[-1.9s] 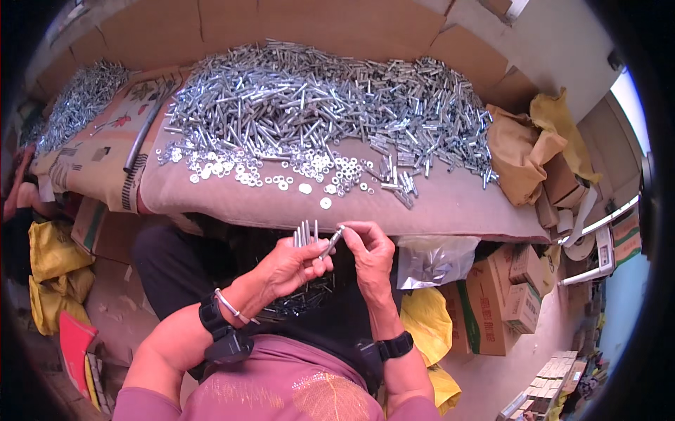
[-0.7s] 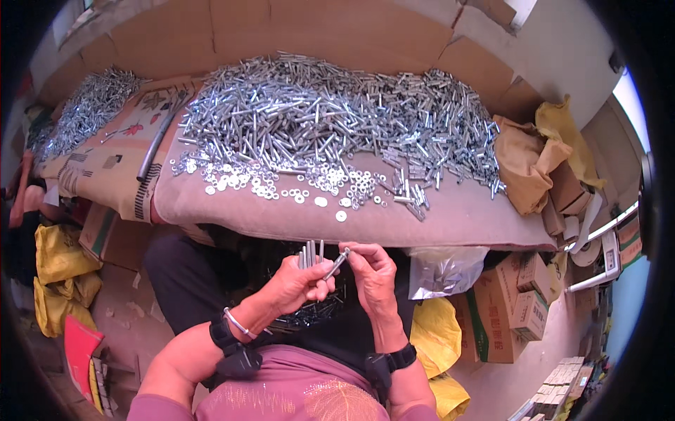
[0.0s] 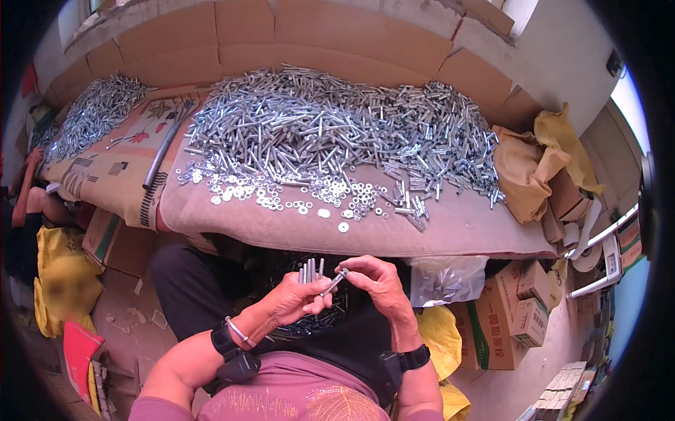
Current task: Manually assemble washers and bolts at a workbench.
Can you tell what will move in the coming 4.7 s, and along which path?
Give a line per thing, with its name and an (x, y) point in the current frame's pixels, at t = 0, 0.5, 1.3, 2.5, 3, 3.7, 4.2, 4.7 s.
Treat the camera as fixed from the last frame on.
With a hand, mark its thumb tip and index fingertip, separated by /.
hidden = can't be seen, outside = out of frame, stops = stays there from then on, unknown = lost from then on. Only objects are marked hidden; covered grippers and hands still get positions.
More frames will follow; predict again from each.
bunch of steel bolts: (309, 272) (314, 283) (299, 263) (318, 258) (319, 267) (312, 268) (291, 269) (297, 256)
steel anchor bolt: hidden hidden (324, 275) (349, 261) (352, 270) (341, 277) (319, 272) (322, 259)
short metal sleeve: hidden hidden hidden (371, 241) (367, 255) (342, 276) (319, 272) (322, 260)
left hand: (327, 280)/(331, 287) (328, 281)/(326, 283) (319, 269)/(325, 270) (339, 265)/(344, 262) (339, 275)/(345, 272) (332, 272)/(341, 272) (312, 270)/(323, 273) (315, 256)/(325, 260)
right hand: (350, 275)/(344, 264) (333, 250)/(317, 255) (334, 261)/(331, 258) (379, 237)/(378, 226) (373, 252)/(376, 241) (354, 268)/(355, 255) (360, 249)/(358, 236) (353, 215)/(353, 210)

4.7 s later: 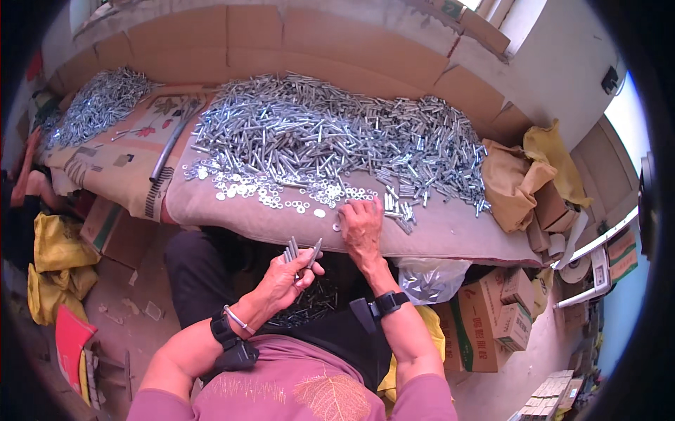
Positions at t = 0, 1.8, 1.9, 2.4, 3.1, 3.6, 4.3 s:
bunch of steel bolts: (291, 250) (312, 234) (311, 232) (315, 239) (312, 255) (289, 255) (293, 266)
steel anchor bolt: (314, 254) (334, 239) (334, 237) (338, 246) (330, 253) (315, 252) hidden
short metal sleeve: (314, 255) (333, 241) (332, 240) (336, 249) hidden hidden hidden
left hand: (308, 251)/(317, 256) (329, 234)/(332, 243) (329, 232)/(333, 240) (331, 241)/(336, 249) (328, 259)/(329, 262) (307, 257)/(311, 260) (310, 268)/(316, 275)
right hand: (344, 215)/(343, 210) (358, 213)/(360, 210) (357, 214)/(360, 211) (350, 238)/(351, 233) (333, 236)/(334, 245) (336, 256)/(316, 252) (315, 258)/(312, 257)

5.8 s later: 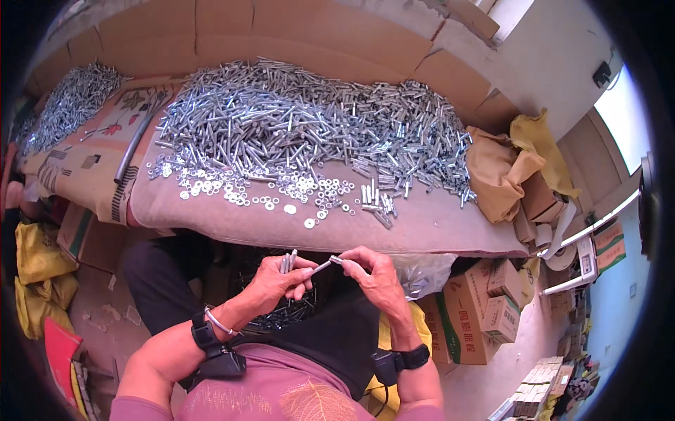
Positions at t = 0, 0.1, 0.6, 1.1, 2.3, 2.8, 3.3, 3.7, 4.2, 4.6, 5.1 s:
bunch of steel bolts: (288, 262) (290, 265) (280, 266) (280, 266) (237, 251) (278, 238) (291, 239) (285, 242) (277, 237) (283, 235) (271, 238)
steel anchor bolt: (320, 268) (322, 272) (313, 273) (308, 277) (264, 249) (306, 236) (318, 236) (310, 248) (305, 234) (311, 232) (301, 234)
short metal sleeve: (336, 260) (338, 263) (327, 263) (312, 275) (263, 252) (304, 239) (316, 239) (309, 249) (304, 237) (309, 235) (300, 237)
left hand: (310, 270)/(315, 268) (310, 274)/(316, 273) (302, 272)/(309, 273) (300, 270)/(307, 269) (258, 247)/(265, 253) (299, 234)/(303, 243) (312, 238)/(316, 243) (306, 239)/(310, 246) (298, 233)/(302, 241) (305, 233)/(309, 239) (294, 236)/(299, 242)
right hand: (346, 262)/(344, 257) (347, 263)/(345, 259) (327, 261)/(325, 262) (320, 265)/(318, 265) (318, 229)/(320, 218) (326, 218)/(328, 213) (332, 228)/(333, 225) (323, 240)/(321, 232) (325, 211)/(331, 206) (326, 225)/(327, 220) (318, 227)/(320, 221)

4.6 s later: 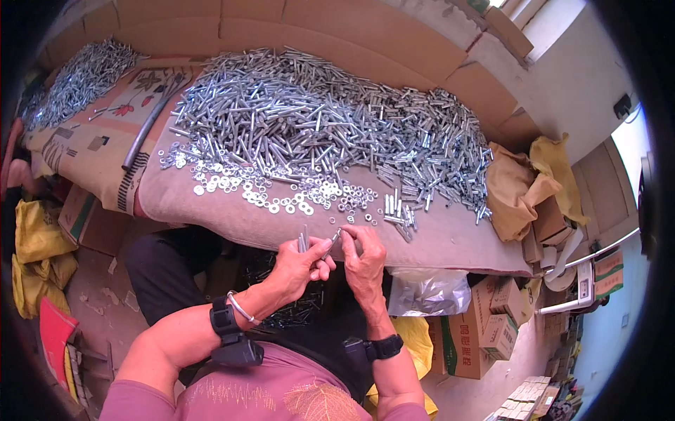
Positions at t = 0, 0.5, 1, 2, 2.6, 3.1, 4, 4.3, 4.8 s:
bunch of steel bolts: (303, 241) (290, 243) (286, 239) (290, 253) (287, 261) (282, 267) (273, 275) (277, 265) (277, 258)
steel anchor bolt: (332, 240) (322, 242) (317, 236) (317, 264) (320, 266) hidden hidden hidden hidden
steel anchor bolt: hidden hidden hidden hidden hidden hidden hidden (308, 270) (310, 254)
short metal sleeve: (330, 243) (321, 244) (316, 239) (315, 265) (318, 267) hidden hidden hidden hidden
left hand: (326, 241)/(329, 246) (315, 244)/(318, 249) (311, 237)/(314, 246) (309, 258)/(316, 270) (309, 269)/(313, 274) (301, 268)/(303, 267) (290, 278)/(294, 287) (305, 266)/(311, 264) (301, 259)/(306, 260)
right hand: (348, 234)/(349, 229) (340, 235)/(342, 229) (345, 211)/(348, 205) (335, 255)/(331, 245) (332, 261)/(327, 254) (308, 236)/(297, 238) (285, 268)/(285, 261) (323, 256)/(321, 254) (384, 204)/(391, 201)

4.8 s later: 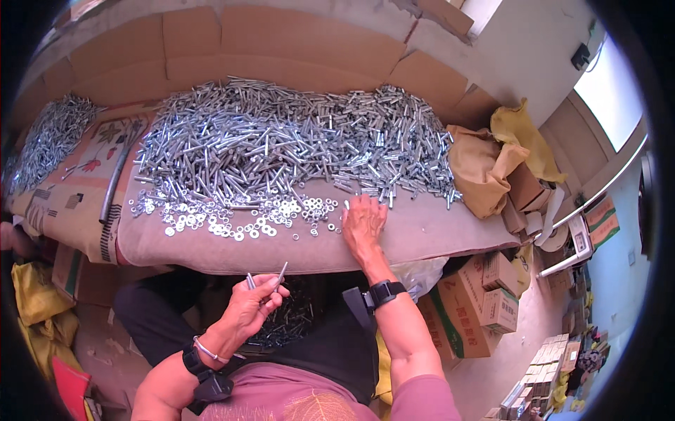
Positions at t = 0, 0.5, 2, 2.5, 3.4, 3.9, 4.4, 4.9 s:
bunch of steel bolts: (251, 282) (256, 274) (229, 277) (261, 283) (276, 271) (274, 279) stops
steel anchor bolt: (282, 273) (288, 265) (255, 266) (291, 274) (305, 261) (306, 269) (299, 262) (303, 267)
short metal sleeve: hidden (331, 248) (255, 269) (291, 276) (304, 264) (305, 271) (299, 264) (302, 269)
left hand: (274, 279)/(280, 279) (280, 272)/(286, 266) (247, 268)/(257, 267) (284, 279)/(289, 278) (297, 266)/(303, 270) (298, 275)/(303, 277) (292, 267)/(297, 270) (294, 271)/(300, 275)
right hand: (346, 209)/(352, 205) (334, 240)/(333, 237) (278, 234)/(278, 228) (299, 267)/(299, 263) (325, 249)/(326, 247) (319, 262)/(318, 258) (335, 232)/(339, 227) (313, 260)/(316, 256)

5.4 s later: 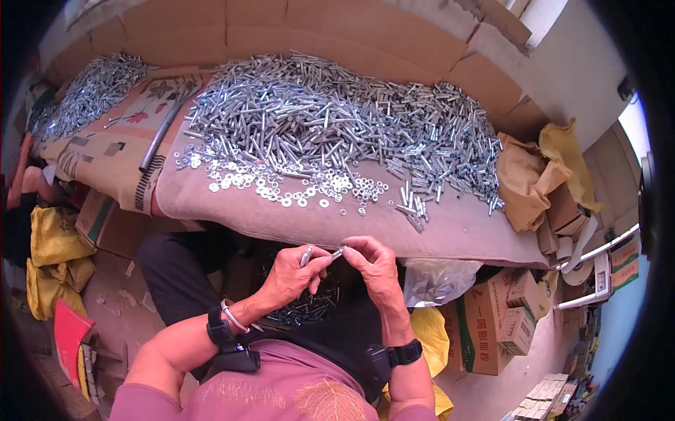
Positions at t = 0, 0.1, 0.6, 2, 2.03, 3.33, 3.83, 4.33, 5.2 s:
bunch of steel bolts: (306, 257) (303, 260) (270, 257) (264, 262) (271, 265) (300, 256) (309, 249) (309, 260) (278, 244)
steel anchor bolt: (335, 255) (332, 257) (304, 252) hidden hidden hidden hidden hidden hidden
steel anchor bolt: hidden hidden hidden hidden hidden (328, 252) (339, 247) (333, 270) (306, 242)
short metal sleeve: (334, 256) (331, 258) (303, 253) hidden hidden hidden hidden hidden hidden
short metal sleeve: hidden hidden hidden hidden hidden hidden (382, 236) (346, 262) (305, 244)
left hand: (328, 260)/(330, 262) (325, 262)/(327, 263) (295, 256)/(301, 259) (283, 268)/(284, 273) (291, 273)/(292, 281) (322, 257)/(325, 259) (331, 250)/(336, 247) (330, 259)/(340, 264) (299, 239)/(304, 243)
right hand: (348, 248)/(347, 244) (342, 247)/(342, 245) (314, 242)/(310, 238) (285, 268)/(288, 256) (290, 266)/(294, 252) (408, 208)/(410, 203) (392, 239)/(391, 232) (338, 261)/(340, 256) (331, 214)/(332, 210)

